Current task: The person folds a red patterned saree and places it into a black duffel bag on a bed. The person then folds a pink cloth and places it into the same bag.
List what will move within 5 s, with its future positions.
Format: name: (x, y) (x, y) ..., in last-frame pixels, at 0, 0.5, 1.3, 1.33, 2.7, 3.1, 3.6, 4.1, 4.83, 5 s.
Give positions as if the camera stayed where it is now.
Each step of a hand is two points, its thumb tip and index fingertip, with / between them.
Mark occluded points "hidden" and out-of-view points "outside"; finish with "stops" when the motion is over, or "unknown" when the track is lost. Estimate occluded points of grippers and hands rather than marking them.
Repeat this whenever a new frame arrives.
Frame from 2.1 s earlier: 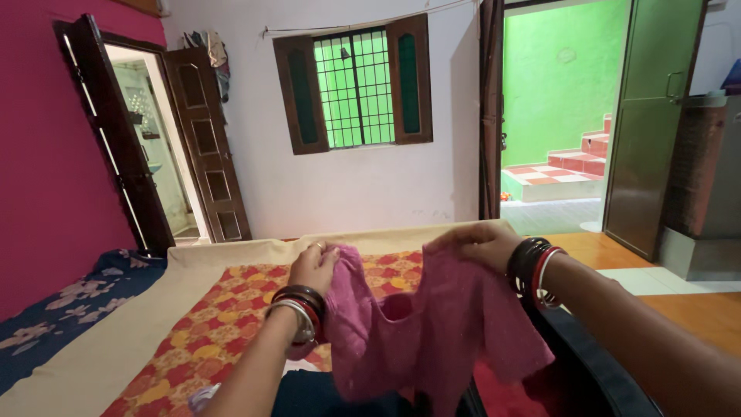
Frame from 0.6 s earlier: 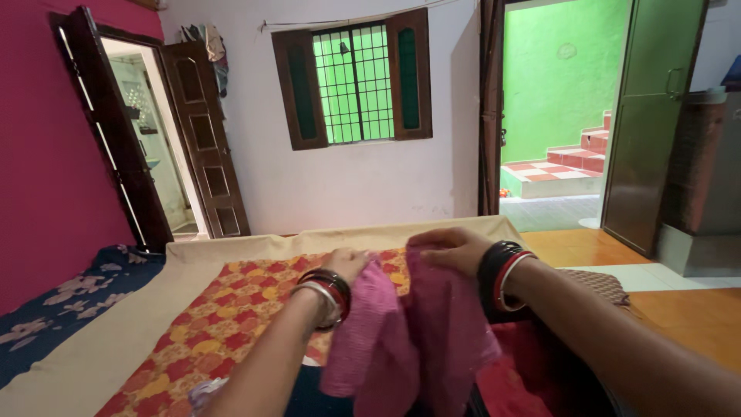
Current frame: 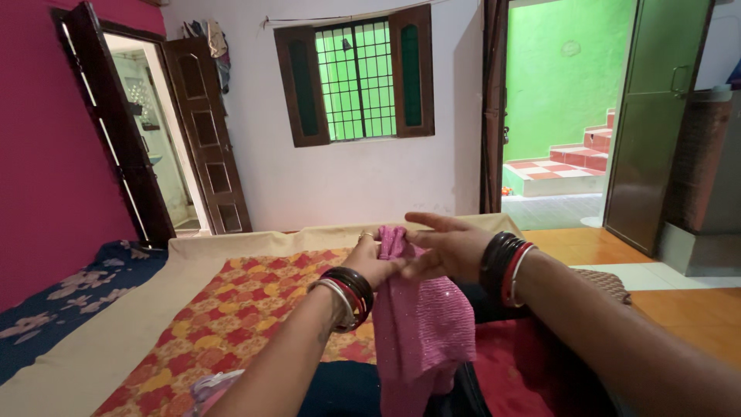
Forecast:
pink sparkly blouse: (419, 319) (402, 328) (418, 280) (418, 280) (466, 287) (486, 302) (509, 305) (450, 305) (420, 281) (425, 273)
left hand: (408, 255)/(395, 239) (395, 258)/(409, 249) (334, 238)/(337, 228) (333, 231)/(335, 222) (438, 304)/(432, 283) (457, 320)/(467, 310) (487, 331)/(498, 319) (436, 241)/(443, 250) (395, 208)/(400, 205) (397, 201)/(401, 193)
right hand: (412, 235)/(407, 219) (420, 276)/(407, 227) (459, 228)/(463, 222) (458, 230)/(462, 225) (450, 180)/(445, 189) (488, 189)/(493, 196) (503, 195)/(508, 198) (489, 209)/(490, 208) (476, 214)/(454, 258) (479, 204)/(449, 237)

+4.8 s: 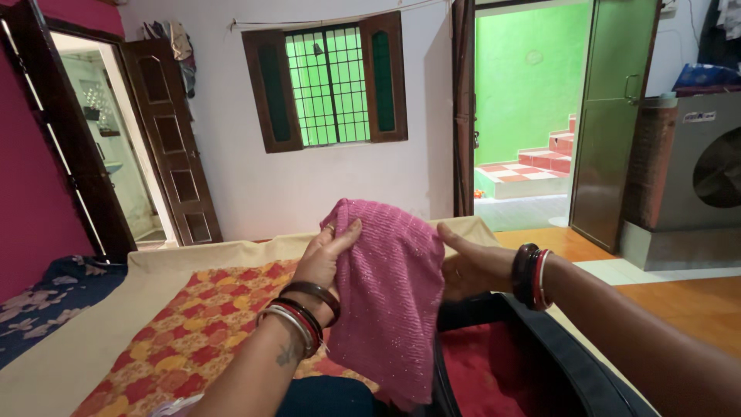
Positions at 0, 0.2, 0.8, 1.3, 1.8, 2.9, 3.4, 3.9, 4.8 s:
pink sparkly blouse: (387, 295) (392, 287) (402, 301) (409, 283) (411, 265) (436, 335) (500, 302) (531, 324) (540, 391)
left hand: (358, 222)/(364, 217) (360, 214)/(365, 205) (376, 222)/(378, 217) (376, 237)/(362, 247) (395, 254)/(362, 204) (415, 283)/(416, 219) (439, 326)/(416, 287) (445, 402)/(473, 376) (420, 404)/(433, 398)
right hand: (442, 224)/(423, 268) (443, 215)/(417, 248) (448, 196)/(405, 222) (431, 234)/(438, 238) (443, 207)/(440, 199) (451, 293)/(433, 266) (486, 280)/(488, 258) (518, 294)/(521, 269) (529, 361)/(514, 359)

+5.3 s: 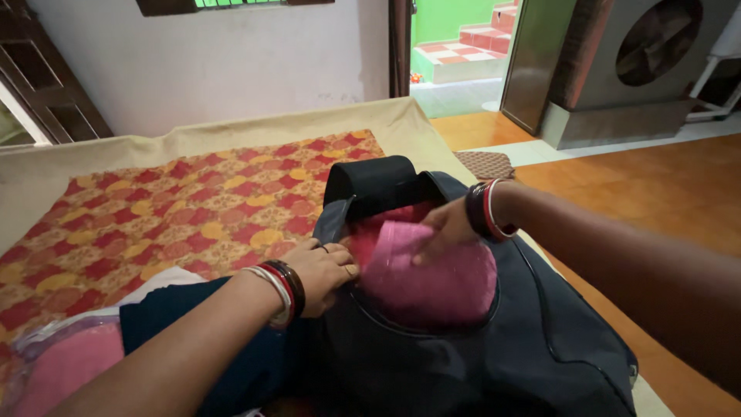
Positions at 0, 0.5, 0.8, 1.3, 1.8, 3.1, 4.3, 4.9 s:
pink sparkly blouse: (431, 278) (450, 315) hidden hidden hidden hidden hidden hidden
dark teal folded cloth: (226, 345) (226, 345) (226, 345) (226, 345) (226, 345) (226, 345) (230, 353) (177, 293)
left hand: (330, 298)/(355, 277) (333, 309)/(356, 282) (333, 310)/(358, 280) (337, 312)/(360, 281) (331, 309)/(357, 283) (155, 322)/(164, 281) (214, 345)/(165, 344) (135, 228)/(141, 235)
right hand: (416, 259)/(417, 254) (422, 326)/(440, 316) (441, 348)/(454, 348) (457, 323)/(471, 323) (457, 345)/(463, 348) (257, 214)/(257, 195) (265, 296)/(256, 280) (313, 274)/(294, 252)

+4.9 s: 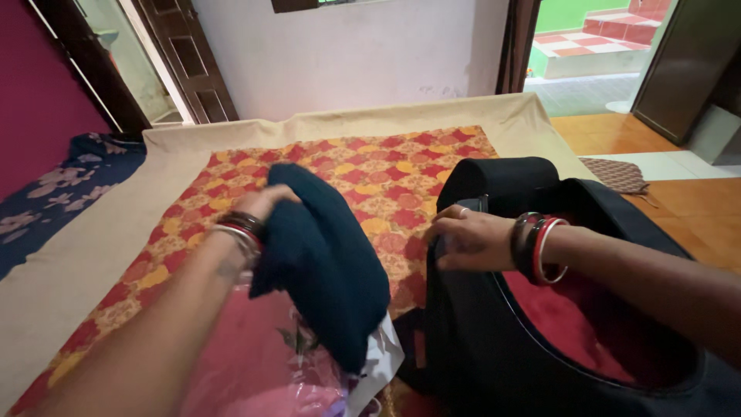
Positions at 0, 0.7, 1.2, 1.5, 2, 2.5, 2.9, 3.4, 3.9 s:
dark teal folded cloth: (324, 261) (282, 307) (294, 306) (304, 326) (320, 348) (317, 347) (322, 361) (317, 353) (325, 355)
left hand: (292, 197)/(291, 203) (320, 363)/(321, 295) (327, 399)/(351, 324) outside/(350, 353) (321, 274)/(324, 237) (301, 369)/(288, 326) (360, 299)/(361, 304) (248, 332)/(247, 282) (276, 325)/(267, 270)
right hand: (445, 264)/(425, 240) (439, 272)/(421, 244) (439, 287)/(414, 258) (445, 289)/(420, 259) (439, 290)/(415, 261) (408, 313)/(388, 283) (404, 310)/(383, 282) (382, 317)/(366, 287) (355, 329)/(364, 279)

